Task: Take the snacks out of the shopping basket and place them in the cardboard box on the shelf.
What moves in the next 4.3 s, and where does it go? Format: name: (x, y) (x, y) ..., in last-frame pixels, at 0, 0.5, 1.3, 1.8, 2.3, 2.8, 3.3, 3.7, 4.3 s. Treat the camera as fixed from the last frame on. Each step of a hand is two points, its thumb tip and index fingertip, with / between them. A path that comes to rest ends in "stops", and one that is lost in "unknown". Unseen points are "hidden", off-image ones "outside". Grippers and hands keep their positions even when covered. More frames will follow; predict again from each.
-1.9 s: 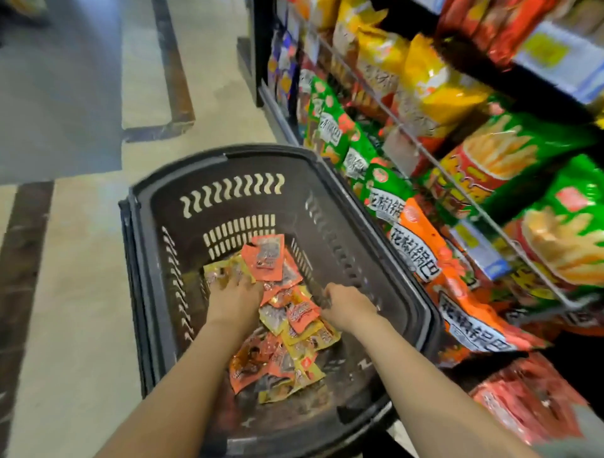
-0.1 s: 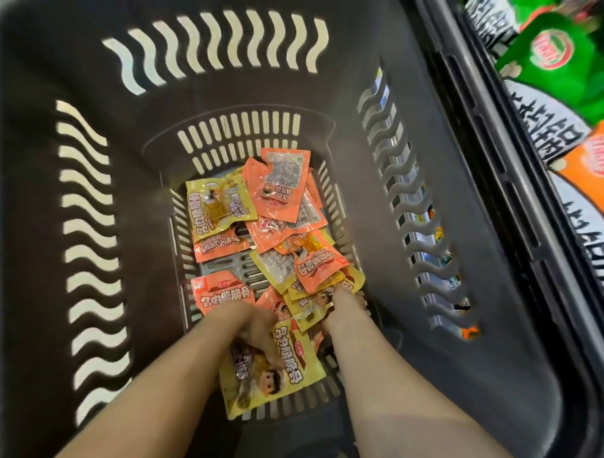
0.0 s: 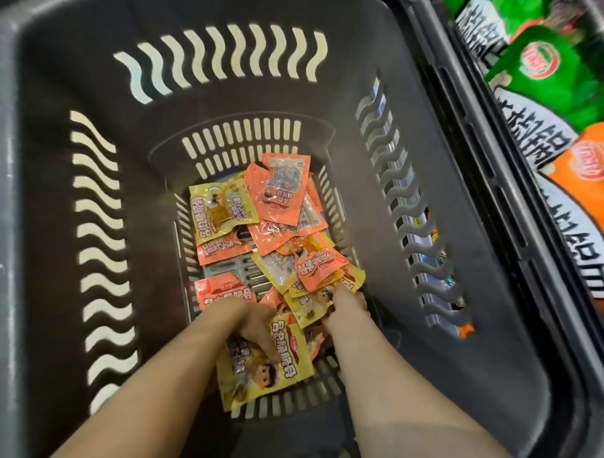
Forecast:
yellow snack packet: (265, 364) (244, 300) hidden hidden hidden outside outside outside outside
yellow snack packet: (324, 296) (335, 289) hidden hidden hidden outside outside outside outside
left hand: (279, 357)/(274, 318) (274, 306)/(255, 252) unknown
right hand: (338, 285)/(350, 286) (359, 273)/(356, 273) unknown

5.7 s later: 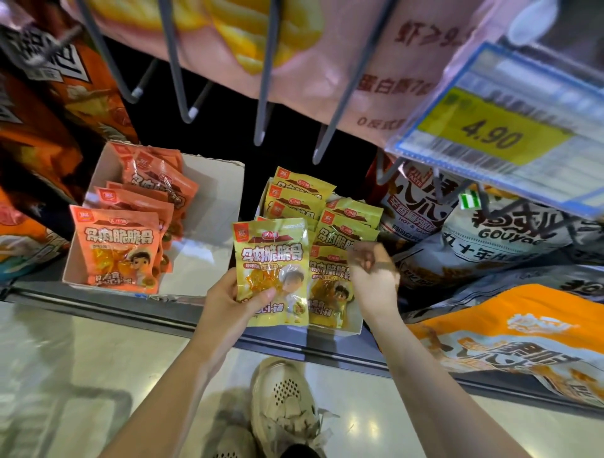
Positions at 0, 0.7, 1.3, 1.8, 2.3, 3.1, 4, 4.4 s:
yellow snack packet: (272, 272) (345, 271) (335, 278) (335, 284) (332, 283) (332, 283) hidden hidden
left hand: (276, 291)/(272, 271) (266, 324)/(258, 283) (253, 319)/(237, 277) (255, 316)/(239, 273) (255, 315)/(243, 271) (238, 321)/(236, 275) outside unknown
right hand: (349, 250)/(352, 245) (346, 274)/(351, 269) (329, 288)/(359, 276) (327, 323)/(341, 281) (322, 302)/(339, 275) (331, 295)/(342, 270) (121, 232)/(138, 147) unknown

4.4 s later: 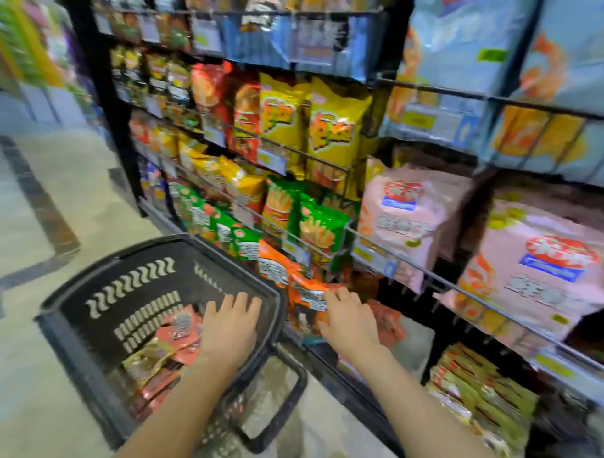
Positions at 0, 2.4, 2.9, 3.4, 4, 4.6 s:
orange snack packet: hidden hidden (183, 391) (175, 384) (157, 351) (169, 325)
orange snack packet: hidden (219, 349) (218, 344) (218, 341) (204, 320) (232, 301)
right hand: (320, 312)/(325, 290) (214, 357)/(219, 359) (203, 354)/(217, 349) (210, 351)/(213, 351) (210, 316)/(206, 315) (242, 276)/(241, 279)

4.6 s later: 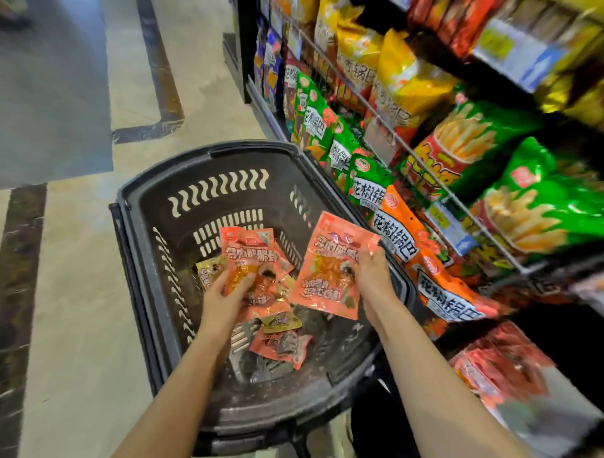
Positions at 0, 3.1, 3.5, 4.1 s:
orange snack packet: (253, 272) (488, 383) (485, 382) (492, 380)
orange snack packet: (334, 265) hidden hidden (546, 402)
left hand: (258, 271)/(251, 264) (493, 391)/(492, 377) (491, 392)/(492, 378) (500, 390)/(496, 376)

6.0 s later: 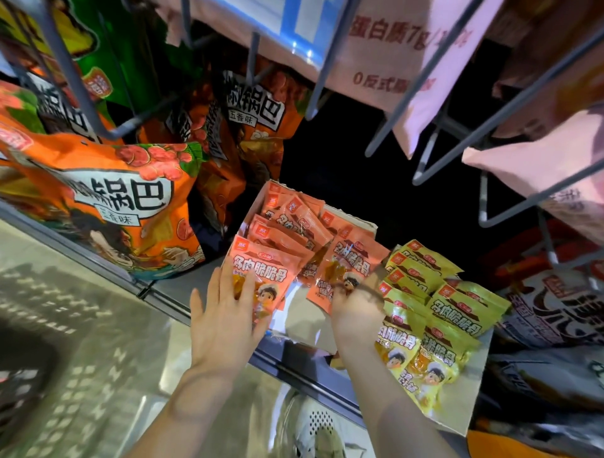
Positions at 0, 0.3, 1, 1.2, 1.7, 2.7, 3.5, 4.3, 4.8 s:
orange snack packet: (345, 268) (339, 268) (325, 268) stops
left hand: (259, 339)/(241, 290) (260, 339)/(241, 290) (259, 338)/(240, 289) (255, 341)/(238, 294) (230, 306)/(225, 270) unknown

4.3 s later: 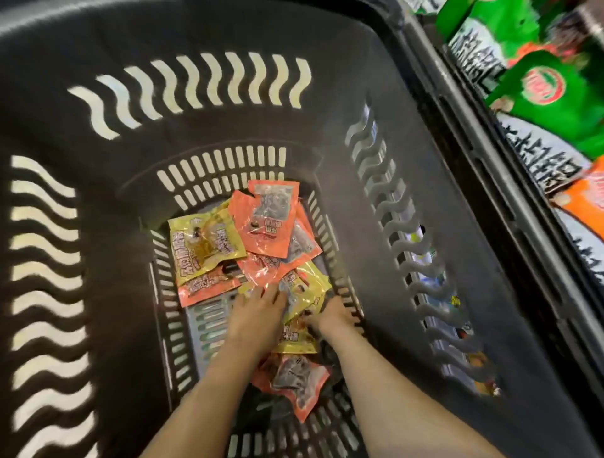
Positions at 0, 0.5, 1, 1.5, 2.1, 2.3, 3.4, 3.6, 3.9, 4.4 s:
yellow snack packet: (297, 288) (297, 288) (273, 284) (241, 271) (257, 368) outside outside outside outside outside
yellow snack packet: (296, 335) (302, 333) (305, 311) (320, 302) hidden hidden hidden hidden outside outside
left hand: (284, 310)/(286, 284) (287, 316)/(281, 273) (259, 297)/(271, 262) (243, 277)/(250, 276) outside/(314, 451) unknown
right hand: (304, 314)/(331, 303) (296, 318)/(308, 308) (310, 317)/(316, 301) (320, 314)/(327, 301) outside unknown

